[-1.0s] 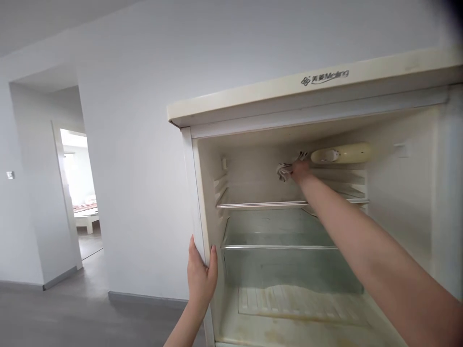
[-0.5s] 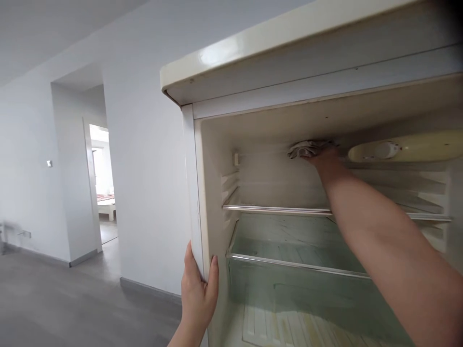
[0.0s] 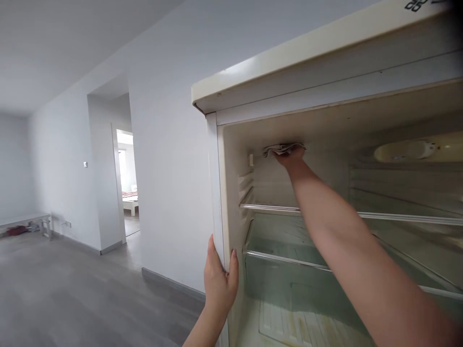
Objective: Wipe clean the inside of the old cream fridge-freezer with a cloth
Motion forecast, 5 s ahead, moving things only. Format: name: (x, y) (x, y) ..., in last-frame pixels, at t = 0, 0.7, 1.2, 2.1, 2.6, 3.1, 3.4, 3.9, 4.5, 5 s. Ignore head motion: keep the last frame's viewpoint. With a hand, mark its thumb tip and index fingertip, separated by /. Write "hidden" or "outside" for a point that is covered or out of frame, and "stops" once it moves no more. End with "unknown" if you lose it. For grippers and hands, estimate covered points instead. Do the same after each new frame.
gray and white cleaning cloth: (282, 148) (335, 141) (314, 144) (296, 143) (285, 142) (303, 139) (382, 129) (304, 138) (297, 136) (390, 119)
right hand: (294, 144)/(277, 142) (320, 134)/(309, 137) (313, 130)/(298, 132) unknown

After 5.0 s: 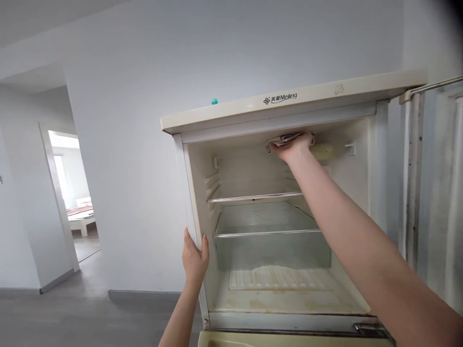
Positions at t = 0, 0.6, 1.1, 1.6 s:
gray and white cleaning cloth: (287, 140) (220, 147) (288, 137) (297, 133)
right hand: (298, 132)/(292, 123) (232, 140)/(225, 133) (303, 129)/(295, 117) (306, 123)/(310, 123)

